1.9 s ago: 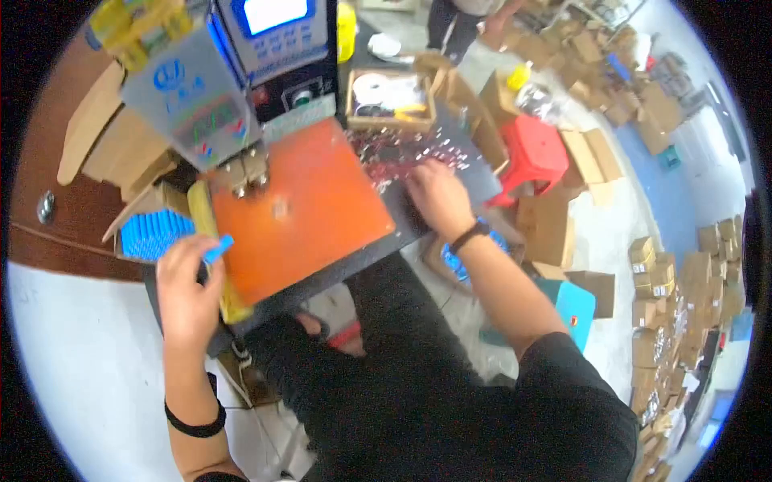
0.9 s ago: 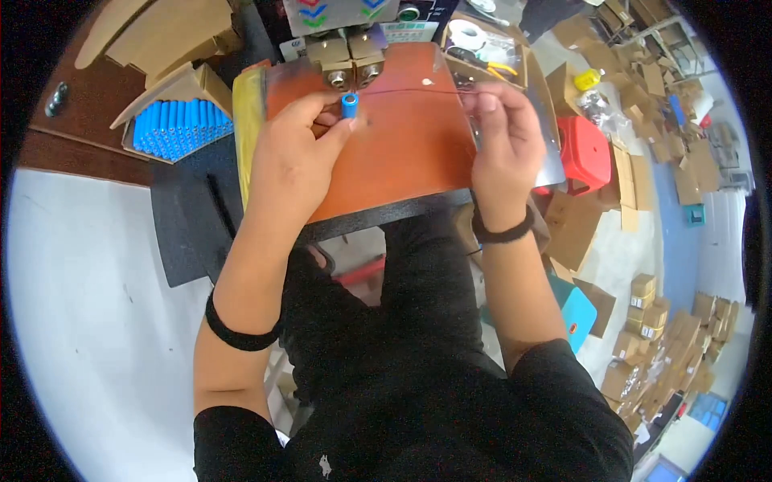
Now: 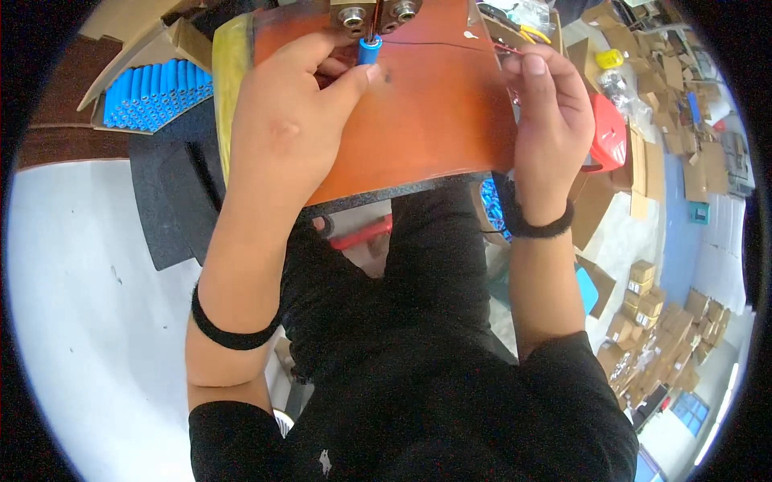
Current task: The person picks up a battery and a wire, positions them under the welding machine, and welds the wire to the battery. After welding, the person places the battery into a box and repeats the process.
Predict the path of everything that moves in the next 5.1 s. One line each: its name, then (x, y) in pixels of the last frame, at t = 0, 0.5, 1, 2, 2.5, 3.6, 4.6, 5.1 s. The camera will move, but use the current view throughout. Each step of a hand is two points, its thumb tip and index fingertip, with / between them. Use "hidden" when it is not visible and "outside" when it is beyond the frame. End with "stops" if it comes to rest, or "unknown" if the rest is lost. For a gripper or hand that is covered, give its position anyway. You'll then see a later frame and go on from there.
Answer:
blue cylindrical battery: (368, 52) (368, 85) (377, 52) (397, 70) (560, 194) hidden hidden hidden
red and black wire lead: (458, 46) (458, 55) (436, 52) (453, 71) hidden hidden hidden hidden
blue cylindrical battery: hidden hidden hidden hidden hidden (305, 88) (365, 49) (367, 44)
left hand: (377, 75)/(355, 63) (377, 102)/(364, 68) (384, 75)/(367, 58) (403, 95)/(382, 74) (205, 87)/(196, 63) (294, 103)/(300, 70) (371, 73)/(353, 40) (371, 66)/(343, 33)
right hand: (535, 60)/(521, 48) (487, 42)/(478, 32) (462, 31)/(453, 26) (487, 47)/(471, 41) (591, 188)/(583, 186) (545, 78)/(546, 75) (515, 84)/(505, 79) (518, 78)/(506, 77)

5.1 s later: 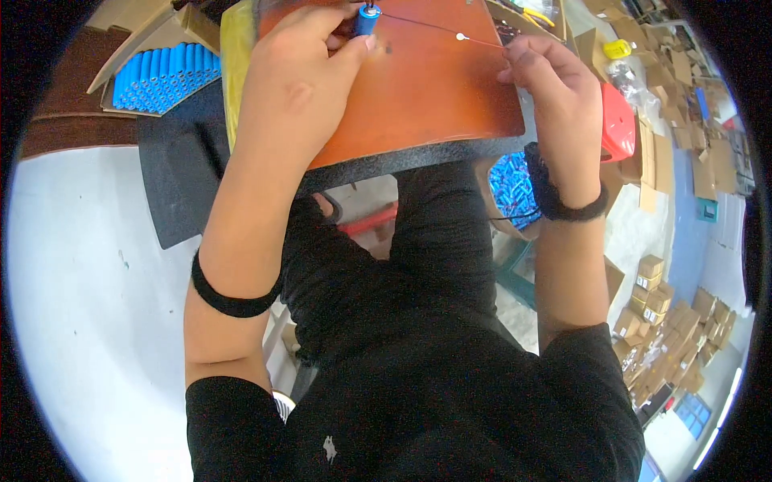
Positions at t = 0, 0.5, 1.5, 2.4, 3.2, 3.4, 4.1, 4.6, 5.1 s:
blue cylindrical battery: (367, 22) (362, 44) (366, 20) (398, 44) (372, 27) (368, 24) (365, 23) (536, 121) hidden
red and black wire lead: (456, 34) (462, 41) (413, 18) hidden (430, 12) (421, 15) (411, 14) hidden hidden
left hand: (371, 41)/(343, 13) (375, 56)/(344, 32) (372, 38)/(351, 20) (397, 66)/(379, 44) (374, 46)/(357, 22) (370, 43)/(353, 26) (362, 41)/(340, 21) (258, 59)/(246, 45) (163, 75)/(175, 54)
right hand: (516, 50)/(505, 51) (503, 44)/(493, 38) outside/(438, 13) (453, 8)/(446, 18) outside/(447, 11) (445, 2)/(439, 15) outside/(437, 15) (600, 120)/(586, 115) (582, 173)/(591, 167)

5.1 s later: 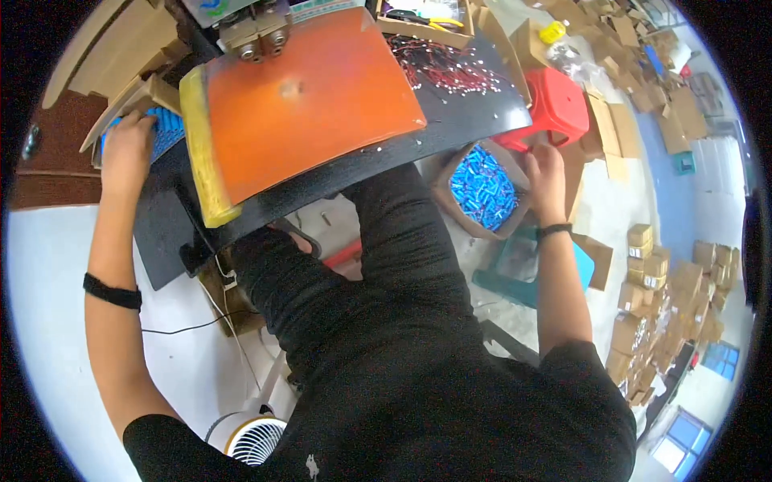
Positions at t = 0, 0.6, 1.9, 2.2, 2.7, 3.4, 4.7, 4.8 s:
blue cylindrical battery: hidden (232, 145) (292, 82) (290, 75) (290, 69) (289, 106) (289, 67) (289, 66)
red and black wire lead: hidden hidden (368, 60) (358, 56) (355, 51) (345, 61) (316, 60) (314, 62)
left hand: (143, 134)/(151, 114) (219, 159)/(228, 131) (291, 97)/(279, 77) (294, 90)/(283, 74) (293, 83)/(281, 69) (298, 108)/(286, 86) (292, 85)/(280, 71) (292, 83)/(280, 71)
right hand: (528, 155)/(537, 147) (455, 74)/(458, 71) (416, 70)/(410, 67) (411, 55)/(400, 54) (403, 52)/(395, 54) (374, 57)/(365, 55) (329, 45)/(329, 58) (327, 46)/(328, 59)

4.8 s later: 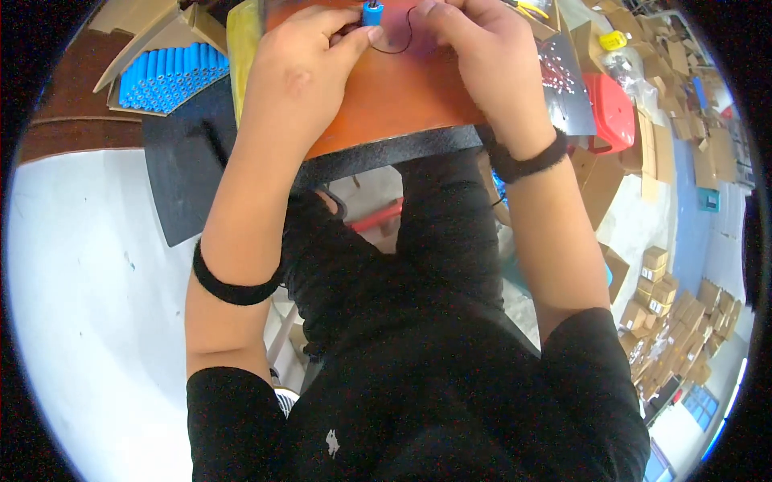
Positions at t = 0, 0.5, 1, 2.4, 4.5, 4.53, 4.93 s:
blue cylindrical battery: (372, 16) (402, 35) hidden hidden hidden hidden hidden
blue cylindrical battery: hidden hidden hidden (331, 53) (369, 20) (371, 27) (369, 44)
left hand: (376, 35)/(357, 19) (408, 59)/(389, 41) (181, 77)/(192, 49) (320, 66)/(321, 41) (376, 43)/(356, 27) (379, 44)/(360, 27) (389, 59)/(382, 25)
right hand: (431, 3)/(425, 19) (470, 25)/(455, 23) (590, 176)/(591, 170) (567, 64)/(570, 62) (517, 60)/(521, 45) (517, 56)/(521, 40) (480, 37)/(476, 18)

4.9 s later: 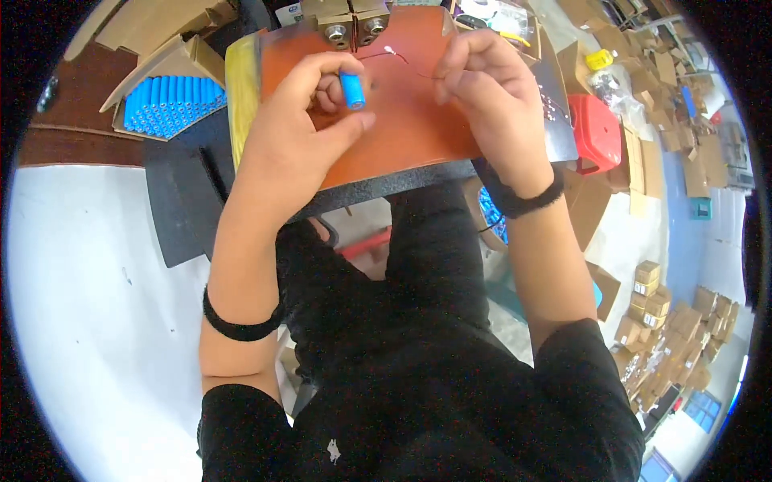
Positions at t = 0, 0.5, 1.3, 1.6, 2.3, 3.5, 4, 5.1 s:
blue cylindrical battery: (352, 90) (357, 64) (357, 61) (356, 59) (539, 142) hidden hidden hidden
red and black wire lead: (413, 70) (397, 73) (391, 76) (389, 74) hidden hidden hidden hidden
blue cylindrical battery: hidden hidden hidden hidden hidden (390, 77) (398, 89) (348, 87)
left hand: (370, 105)/(365, 71) (362, 81)/(350, 63) (366, 80)/(349, 63) (359, 77)/(340, 61) (183, 105)/(177, 82) (377, 95)/(378, 70) (388, 106)/(386, 80) (347, 100)/(346, 73)
right hand: (452, 80)/(449, 62) (429, 63)/(429, 55) (429, 80)/(434, 62) (426, 69)/(427, 52) (589, 141)/(591, 124) (531, 100)/(536, 98) (557, 80)/(558, 83) (574, 111)/(579, 73)

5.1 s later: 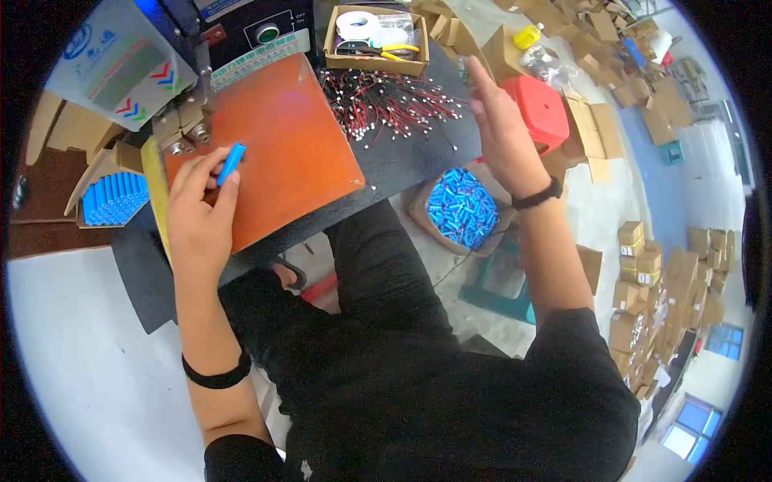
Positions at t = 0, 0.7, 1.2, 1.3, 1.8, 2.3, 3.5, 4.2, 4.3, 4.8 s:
blue cylindrical battery: (230, 164) (235, 158) (238, 159) (235, 153) (230, 143) (236, 134) (242, 154) (236, 139) (232, 140) (232, 133)
red and black wire lead: hidden hidden hidden hidden (298, 135) (294, 124) (267, 119) (251, 133) (252, 132) (224, 153)
left hand: (232, 176)/(226, 151) (237, 169)/(233, 144) (243, 170)/(233, 148) (241, 164)/(231, 145) (239, 158)/(225, 140) (240, 156)/(223, 144) (246, 169)/(240, 153) (241, 153)/(237, 142) (235, 153)/(237, 144) (238, 145)/(237, 133)
right hand: (475, 105)/(471, 63) (458, 138)/(463, 132) (440, 123)/(442, 120) (397, 140)/(402, 136) (343, 151)/(341, 143) (334, 150)/(338, 139) (290, 115)/(282, 110) (268, 136)/(268, 127) (272, 133)/(265, 120) (243, 146)/(238, 136)

